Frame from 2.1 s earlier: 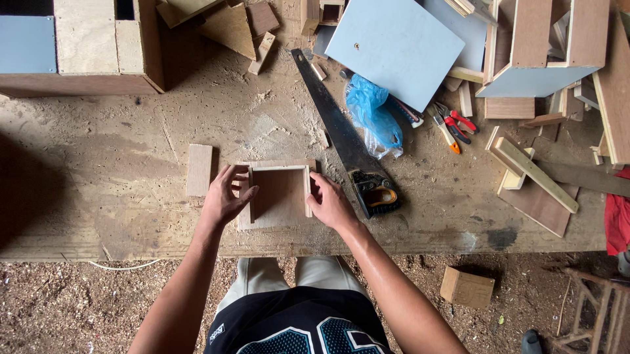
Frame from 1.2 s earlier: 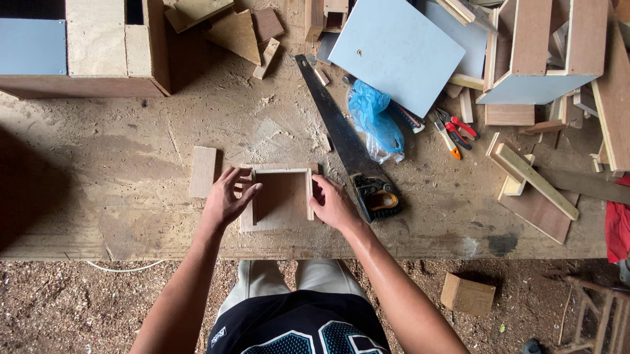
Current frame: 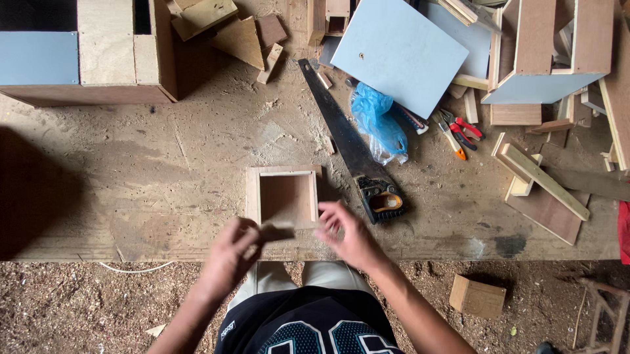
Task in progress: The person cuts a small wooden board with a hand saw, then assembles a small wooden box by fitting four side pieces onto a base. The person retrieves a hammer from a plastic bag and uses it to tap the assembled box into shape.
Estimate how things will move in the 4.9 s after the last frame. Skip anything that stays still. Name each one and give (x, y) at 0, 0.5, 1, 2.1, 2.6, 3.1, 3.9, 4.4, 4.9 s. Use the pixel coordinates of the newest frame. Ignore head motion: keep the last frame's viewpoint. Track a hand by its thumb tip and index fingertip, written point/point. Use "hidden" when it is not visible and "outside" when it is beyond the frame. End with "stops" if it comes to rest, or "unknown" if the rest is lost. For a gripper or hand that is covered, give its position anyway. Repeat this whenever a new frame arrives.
small plywood side piece: (285, 233) (300, 248) (285, 251) (290, 224) stops
left hand: (260, 241)/(260, 241) (288, 259)/(298, 241) (266, 258)/(274, 245) (265, 233)/(257, 211) (263, 234)/(257, 215) (261, 233)/(255, 215) (268, 232)/(254, 208) (267, 233)/(255, 198) (280, 238)/(276, 209)
right hand: (319, 232)/(322, 212) (308, 260)/(313, 242) (313, 256)/(318, 232) (309, 231)/(309, 224) (314, 229)/(343, 194) (324, 213)/(336, 206) (317, 227)/(320, 197) (315, 227)/(320, 195) (315, 229)/(319, 187)

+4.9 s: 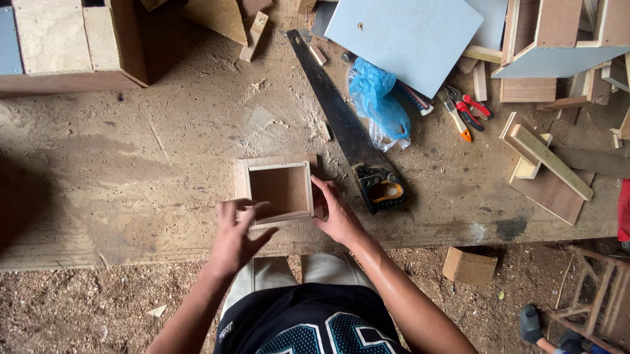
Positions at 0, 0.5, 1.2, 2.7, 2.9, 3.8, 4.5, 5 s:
small plywood side piece: (282, 216) (301, 215) (301, 216) (281, 214) stops
left hand: (275, 232)/(269, 202) (291, 213)/(305, 200) (289, 218)/(301, 206) (261, 225)/(259, 215) (260, 229)/(258, 197) (251, 204)/(243, 184) (252, 205)/(243, 170) (254, 190)/(244, 166)

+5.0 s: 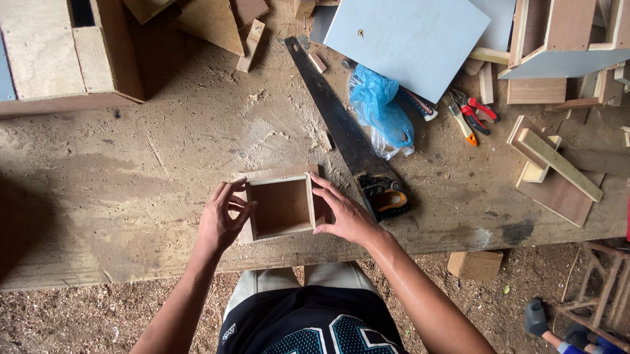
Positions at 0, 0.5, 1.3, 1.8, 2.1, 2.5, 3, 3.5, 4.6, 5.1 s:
left hand: (255, 205)/(245, 181) (249, 208)/(245, 191) (234, 206)/(237, 197) (227, 227)/(223, 216) (228, 236)/(229, 233) (224, 226)/(225, 226) (228, 243)/(226, 241) (225, 239)/(221, 235) (245, 212)/(242, 199) (225, 209)/(243, 199)
right hand: (315, 234)/(311, 192) (314, 234)/(311, 190) (312, 237)/(314, 187) (317, 239)/(326, 195) (345, 237)/(356, 240) (366, 246)/(373, 245) (366, 227)/(369, 226) (341, 224)/(342, 221) (309, 206)/(309, 189) (310, 186)/(310, 178)

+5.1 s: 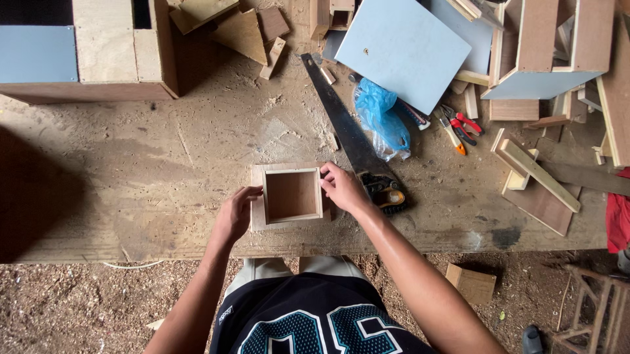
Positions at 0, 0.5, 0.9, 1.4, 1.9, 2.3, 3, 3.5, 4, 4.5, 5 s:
blue plastic bag: (381, 115) (381, 115) (381, 115) (381, 115) (381, 115) (381, 115) (381, 115) (381, 115) (374, 118) (383, 122) (394, 140)
clear plastic bag: (388, 150) (388, 150) (388, 150) (388, 150) (388, 150) (388, 150) (388, 150) (388, 150) (388, 150) (388, 150) (381, 113)
left hand: (245, 198)/(261, 191) (247, 202)/(261, 189) (263, 199)/(261, 192) (263, 200)/(259, 192) (260, 192)/(253, 186) (248, 180)/(244, 171) (354, 200)/(354, 187) (393, 201)/(393, 186) (388, 203)/(386, 189) (391, 189)/(388, 182) (386, 158)/(376, 140)
right hand: (322, 181)/(322, 174) (333, 202)/(324, 180) (321, 201)/(322, 180) (315, 201)/(320, 171) (316, 198)/(322, 167) (334, 191)/(338, 181) (423, 185)/(440, 167) (384, 149)/(400, 122) (369, 151)/(381, 131) (389, 126)/(390, 125) (400, 139)/(390, 141)

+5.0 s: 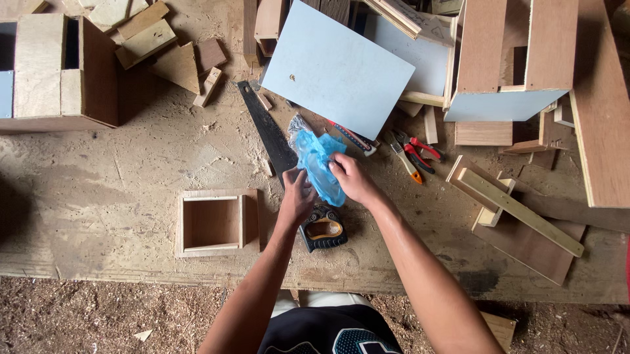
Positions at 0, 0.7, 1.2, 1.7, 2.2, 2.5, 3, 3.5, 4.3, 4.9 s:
blue plastic bag: (321, 165) (352, 165) (378, 168) (363, 187) (354, 179) (364, 172) (355, 143) (359, 160) stops
clear plastic bag: (300, 138) (306, 154) (295, 154) (304, 144) (304, 144) (302, 146) (304, 154) (302, 151) (298, 158) (304, 155)
left hand: (317, 184)/(308, 165) (320, 183)/(307, 167) (290, 166)/(279, 153) (337, 186)/(331, 168) (314, 187)/(326, 174) (325, 182)/(319, 169) (314, 194)/(315, 169) (307, 155)/(304, 162) (267, 157)/(280, 150) (279, 173)/(279, 130)
right hand: (330, 163)/(323, 165) (360, 168)/(365, 162) (395, 173)/(389, 170) (371, 189)/(371, 171) (380, 202)/(379, 167) (382, 192)/(389, 158) (376, 165)/(378, 146) (310, 174)/(317, 162) (321, 162)/(323, 152) (323, 184)/(323, 147)

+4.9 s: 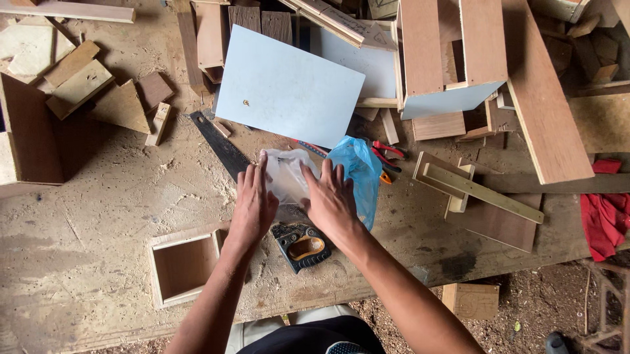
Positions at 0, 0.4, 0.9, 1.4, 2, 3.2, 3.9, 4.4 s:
clear plastic bag: (287, 175) (293, 163) (301, 157) (309, 154) (311, 154) (325, 172) stops
left hand: (263, 196)/(258, 152) (259, 182)/(267, 138) (273, 181)/(278, 139) (283, 182)/(298, 144) (298, 191)/(300, 155) (313, 198)/(310, 159) (313, 204)/(313, 162) (318, 197)/(310, 164)
right hand: (308, 201)/(304, 164) (293, 180)/(285, 178) (299, 179)/(297, 182) (287, 149)/(286, 153) (296, 159)/(293, 150) (324, 156)/(318, 158) (324, 157)/(324, 160) (321, 174)/(322, 162)

